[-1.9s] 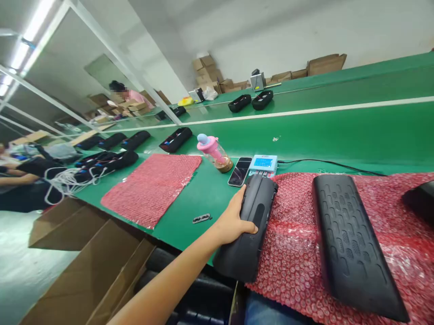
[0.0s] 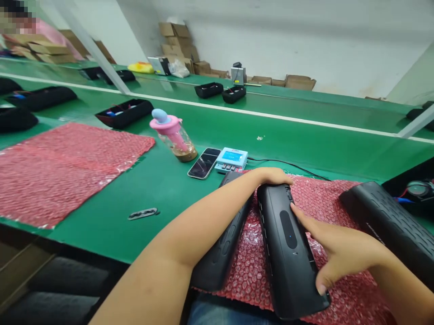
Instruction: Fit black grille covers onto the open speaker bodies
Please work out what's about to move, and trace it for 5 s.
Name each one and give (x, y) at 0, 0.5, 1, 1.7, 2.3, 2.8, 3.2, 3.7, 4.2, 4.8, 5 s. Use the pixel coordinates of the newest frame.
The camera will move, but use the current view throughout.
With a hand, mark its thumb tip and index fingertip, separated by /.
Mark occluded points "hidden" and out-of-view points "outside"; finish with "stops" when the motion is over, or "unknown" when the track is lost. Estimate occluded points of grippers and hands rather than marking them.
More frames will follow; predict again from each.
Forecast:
black speaker with grille cover: (290, 248) (283, 239) (282, 230) (284, 231) (283, 233) (285, 233) (285, 233) (287, 225) (316, 221) stops
left hand: (294, 186)/(287, 190) (292, 184)/(285, 187) (289, 178)/(285, 182) (299, 198)/(297, 201) (298, 197)/(292, 200) unknown
right hand: (315, 293)/(293, 208) (311, 281)/(284, 222) (276, 307)/(258, 294) (273, 301)/(266, 301) (270, 298)/(266, 300) (266, 289)/(267, 295) (268, 290)/(266, 295) (282, 278)/(272, 267) (333, 257)/(331, 251) (328, 241)/(324, 237) (321, 231)/(317, 228)

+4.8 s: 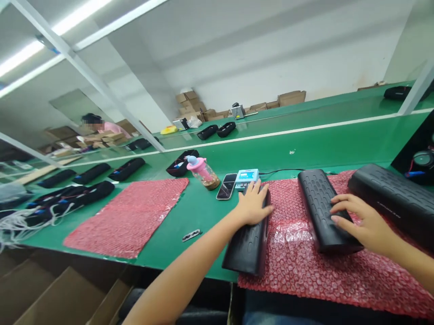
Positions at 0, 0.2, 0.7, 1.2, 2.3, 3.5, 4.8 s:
left hand: (269, 200)/(265, 181) (269, 211)/(269, 190) (273, 199)/(268, 191) (270, 197)/(267, 192) stops
right hand: (333, 217)/(332, 216) (323, 209)/(321, 209) (272, 252)/(266, 226) (271, 248)/(265, 221) (274, 279)/(260, 238) stops

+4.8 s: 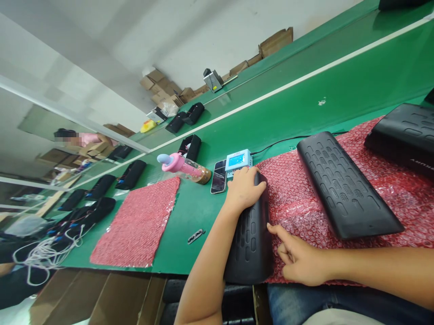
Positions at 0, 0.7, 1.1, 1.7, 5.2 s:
black speaker with grille cover: (250, 229) (259, 227) (257, 227) (253, 226) (314, 80)
black speaker with grille cover and logo: (403, 138) (403, 138) (403, 138) (403, 138) outside
left hand: (263, 182)/(260, 175) (266, 184)/(261, 176) (264, 183)/(261, 175) (265, 183)/(261, 176) (195, 178)/(212, 185)
right hand: (288, 275)/(265, 229) (284, 273)/(271, 231) (274, 258)/(271, 223) (273, 250)/(272, 215) outside

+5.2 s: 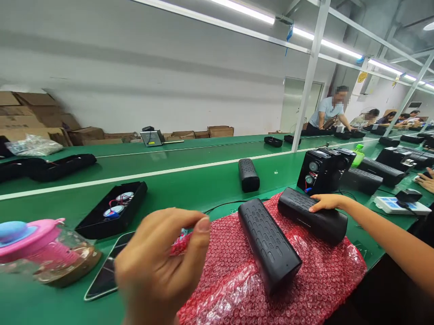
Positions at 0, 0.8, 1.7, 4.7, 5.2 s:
black speaker with grille cover: (267, 242) (269, 243) (255, 260) (250, 254) (248, 255)
black speaker with grille cover and logo: (312, 215) (313, 218) (302, 212) stops
left hand: (203, 220)/(205, 228) (280, 225)/(282, 216) (250, 211)/(244, 204) (246, 210)/(244, 207) (245, 211)/(243, 207)
right hand: (308, 208)/(308, 205) (306, 216)/(305, 205) (263, 230)/(251, 230) unknown

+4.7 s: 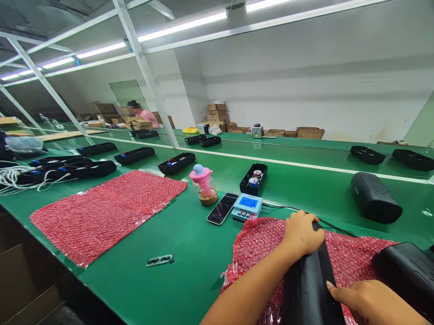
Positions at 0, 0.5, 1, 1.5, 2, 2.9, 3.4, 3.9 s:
black speaker with grille cover: (311, 284) (308, 283) (308, 283) (313, 296) (309, 295) (332, 285) (321, 170) (319, 186)
left hand: (322, 231)/(319, 223) (319, 230)/(317, 223) (318, 229)/(316, 222) (315, 227)/(315, 221) (315, 227)/(316, 221) (292, 214)/(295, 210) (293, 220)/(297, 217) (296, 222)/(300, 221)

